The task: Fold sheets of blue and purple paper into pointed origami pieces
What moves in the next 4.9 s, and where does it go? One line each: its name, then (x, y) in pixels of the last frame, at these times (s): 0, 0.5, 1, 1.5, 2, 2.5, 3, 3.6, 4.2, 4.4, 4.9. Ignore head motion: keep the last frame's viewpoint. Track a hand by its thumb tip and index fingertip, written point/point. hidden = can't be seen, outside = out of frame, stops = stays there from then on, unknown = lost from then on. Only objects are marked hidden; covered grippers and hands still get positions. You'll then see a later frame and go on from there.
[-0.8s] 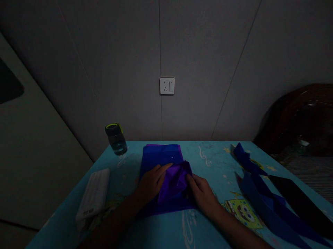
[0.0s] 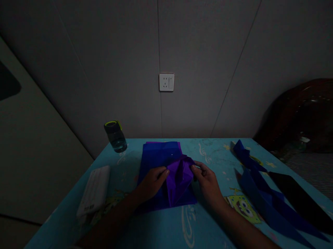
purple origami paper boat: (180, 178) (178, 177) (177, 179) (178, 184) (178, 182) (178, 173) (182, 171) (180, 175) (174, 178) (175, 175) (182, 175)
left hand: (169, 171)/(165, 180) (169, 171)/(162, 182) (169, 173)/(162, 183) (170, 175)/(162, 185) (168, 173)/(160, 183) (167, 170)/(160, 181) (167, 171)/(160, 182) (164, 168)/(164, 159) (163, 169)/(161, 166) (162, 168)/(161, 161) (163, 167)/(162, 175)
right hand: (191, 165)/(189, 164) (190, 169)/(192, 164) (187, 179)/(180, 176) (184, 179)/(184, 181) (187, 183)/(184, 178) (188, 178)/(185, 169) unknown

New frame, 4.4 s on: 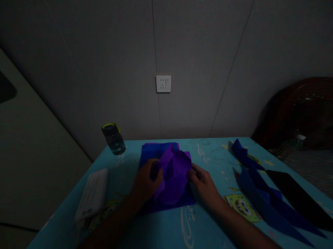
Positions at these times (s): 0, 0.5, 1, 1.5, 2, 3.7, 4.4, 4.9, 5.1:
purple origami paper boat: (173, 176) (181, 176) (181, 167) (173, 164) (162, 175) (169, 174) (157, 172) (163, 175) (162, 176)
left hand: (160, 169)/(159, 162) (161, 168)/(160, 176) (147, 155)/(147, 161) (140, 150)/(141, 155) (115, 164)/(120, 168) unknown
right hand: (187, 170)/(181, 164) (197, 162)/(192, 157) (213, 155)/(212, 150) (205, 157)/(199, 151) (196, 188)/(188, 158) (200, 163)/(195, 163) (192, 176)/(187, 160) (187, 179)/(182, 171) (187, 177)/(182, 174)

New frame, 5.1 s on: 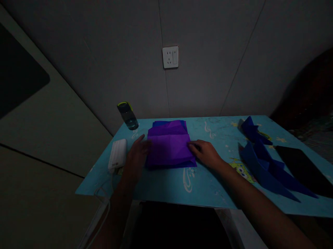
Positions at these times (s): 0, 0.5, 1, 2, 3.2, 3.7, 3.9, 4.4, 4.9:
purple origami paper boat: (168, 145) (169, 142) (167, 141) (166, 141) (167, 143) (170, 142) (170, 142) (171, 142) (159, 139)
left hand: (138, 141)/(144, 135) (130, 140)/(148, 128) (137, 141)/(158, 126) (138, 141)/(157, 125) (159, 150)/(160, 147) (167, 139)/(166, 133) (171, 144)/(168, 135) (170, 143)/(169, 136) (168, 140)/(170, 132)
right hand: (190, 146)/(186, 144) (190, 146)/(186, 145) (189, 146)/(186, 146) (189, 146)/(185, 146) (229, 128)/(199, 120) (234, 127)/(203, 119) (235, 127)/(204, 118) (234, 126)/(209, 120) (208, 131)/(203, 130)

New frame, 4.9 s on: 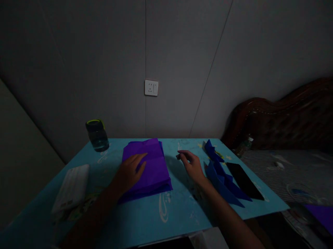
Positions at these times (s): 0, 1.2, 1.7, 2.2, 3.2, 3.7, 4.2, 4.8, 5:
light blue origami paper boat: (221, 183) (156, 148) (148, 160) (153, 167) (152, 171) (148, 173) (148, 174) (149, 172) (152, 174)
left hand: (146, 163)/(148, 154) (141, 157)/(146, 150) (146, 159)/(146, 151) unknown
right hand: (182, 153)/(178, 152) (161, 162)/(162, 161) (155, 172)/(149, 164) (157, 167)/(155, 157) (159, 165)/(159, 159) (155, 169)/(154, 162) (155, 168)/(153, 163) (157, 169)/(155, 165) (161, 165)/(157, 162)

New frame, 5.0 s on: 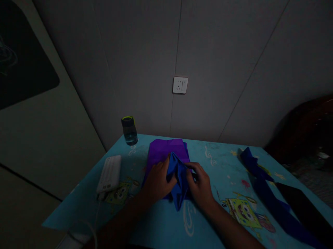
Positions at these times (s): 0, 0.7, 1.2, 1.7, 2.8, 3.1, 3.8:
light blue origami paper boat: (177, 178) (179, 178) (178, 177) (183, 175) stops
left hand: (173, 174)/(172, 155) (171, 170)/(173, 159) (171, 170)/(173, 168) (174, 168)/(174, 170) (177, 171)/(184, 170) (178, 172)/(184, 171) (175, 168)/(180, 169)

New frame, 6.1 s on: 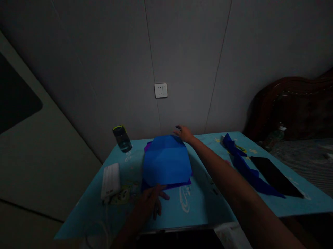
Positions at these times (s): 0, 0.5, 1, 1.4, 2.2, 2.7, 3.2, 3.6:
light blue origami paper boat: (166, 161) (169, 160) (166, 159) (164, 160) (165, 159) (156, 152) stops
dark blue origami paper boat: (232, 147) (232, 147) (232, 147) (232, 147) (232, 147) (226, 140) (171, 153) (171, 155)
left hand: (160, 184)/(167, 196) (150, 178)/(146, 179) (149, 173)/(147, 172) (149, 177)/(145, 174) (165, 162)/(165, 156) (167, 157)/(166, 151) (166, 154)/(164, 146) (170, 157)/(165, 146)
right hand: (174, 130)/(175, 127) (191, 172)/(189, 166) (186, 169)/(184, 165) (185, 169)/(182, 166) (206, 150)/(205, 146) (228, 141)/(227, 140) (175, 156)/(170, 152) (175, 160)/(175, 149)

